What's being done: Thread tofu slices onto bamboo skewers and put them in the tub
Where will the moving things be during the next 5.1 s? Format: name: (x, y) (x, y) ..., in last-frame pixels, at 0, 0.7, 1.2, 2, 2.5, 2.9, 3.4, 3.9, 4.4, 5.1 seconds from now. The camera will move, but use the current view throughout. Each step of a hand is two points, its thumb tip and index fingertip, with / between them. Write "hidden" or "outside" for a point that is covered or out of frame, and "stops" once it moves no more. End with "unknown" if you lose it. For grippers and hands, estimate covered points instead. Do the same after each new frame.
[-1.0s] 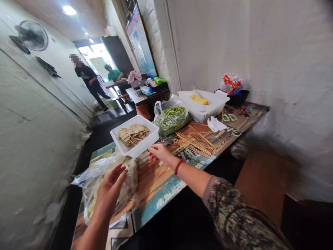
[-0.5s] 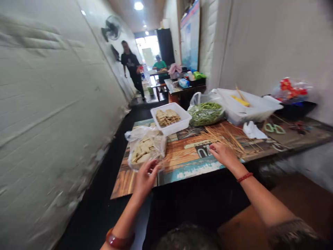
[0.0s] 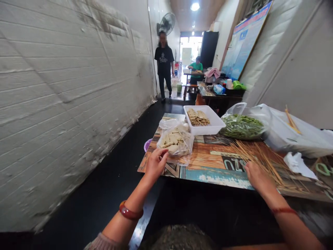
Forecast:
bamboo skewer: hidden (201, 173) (203, 174) (209, 182) (207, 181) (207, 179) (191, 143) (182, 133) (184, 134) (188, 133)
left hand: (168, 154)/(170, 152) (179, 144)/(178, 146) (179, 144)/(178, 146) (179, 145)/(181, 147) (183, 144)/(181, 146) (176, 139)/(175, 141) (174, 137)/(171, 139) (176, 143)/(175, 137) (174, 144)/(173, 137) (175, 146)/(174, 141)

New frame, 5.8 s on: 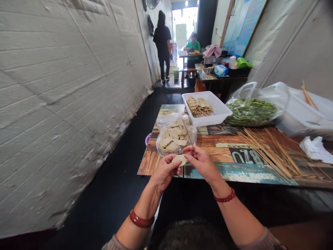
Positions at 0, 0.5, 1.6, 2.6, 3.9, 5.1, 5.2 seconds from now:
bamboo skewer: (189, 138) (204, 182) (199, 188) (196, 187) (197, 186) (200, 188) (200, 188)
oval tofu slice: (180, 160) (180, 153) (180, 154) (176, 155) (178, 157) (182, 159) (182, 159)
left hand: (182, 161)/(178, 160) (182, 154)/(182, 151) (182, 157)/(178, 147) (178, 158)/(175, 148) (180, 160)/(175, 147) (185, 161)/(178, 148) (184, 160)/(177, 149)
right hand: (186, 154)/(184, 151) (202, 178)/(193, 170) (200, 187)/(190, 173) (194, 184)/(186, 172) (196, 184)/(187, 173) stops

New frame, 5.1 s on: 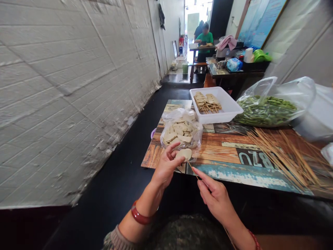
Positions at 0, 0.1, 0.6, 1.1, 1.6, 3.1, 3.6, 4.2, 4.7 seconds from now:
left hand: (187, 157)/(181, 144) (186, 156)/(180, 144) (183, 154)/(179, 145) (184, 154)/(179, 145) (185, 155)/(181, 145) (184, 154)/(182, 149) (184, 154)/(183, 154) stops

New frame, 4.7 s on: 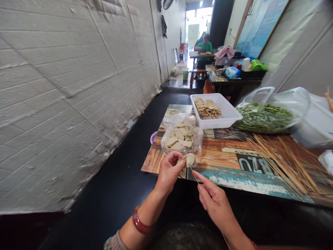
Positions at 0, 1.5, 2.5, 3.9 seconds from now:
bamboo skewer: (202, 191) (205, 190) (209, 188) (203, 194)
oval tofu slice: (190, 160) (193, 161) (196, 159) (189, 167)
left hand: (188, 159)/(184, 160) (183, 144)/(185, 144) (184, 142)/(185, 143) (184, 151)/(179, 141)
right hand: (198, 185)/(193, 172) (200, 178)/(194, 171) (205, 175)/(198, 169) (199, 185)/(191, 179)

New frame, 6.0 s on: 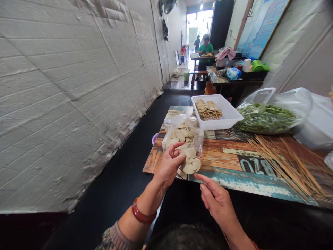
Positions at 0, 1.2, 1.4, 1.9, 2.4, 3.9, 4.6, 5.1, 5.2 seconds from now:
left hand: (189, 155)/(184, 144) (191, 157)/(185, 144) (191, 157)/(184, 143) (189, 157)/(183, 142) (193, 157)/(185, 143) (194, 156)/(189, 161) (191, 156)/(190, 156) (190, 158)/(191, 159) (189, 158)/(192, 160)
right hand: (200, 184)/(194, 176) (201, 184)/(194, 175) (201, 184)/(194, 175) (200, 183)/(194, 175) (202, 182)/(195, 175) (201, 180)/(195, 179) (197, 175)/(194, 179) (197, 180)/(193, 183) (197, 180)/(193, 183)

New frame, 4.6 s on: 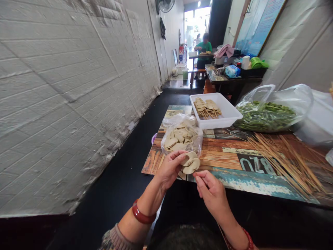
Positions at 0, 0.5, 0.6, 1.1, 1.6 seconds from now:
left hand: (189, 157)/(188, 157) (188, 160)/(190, 160) stops

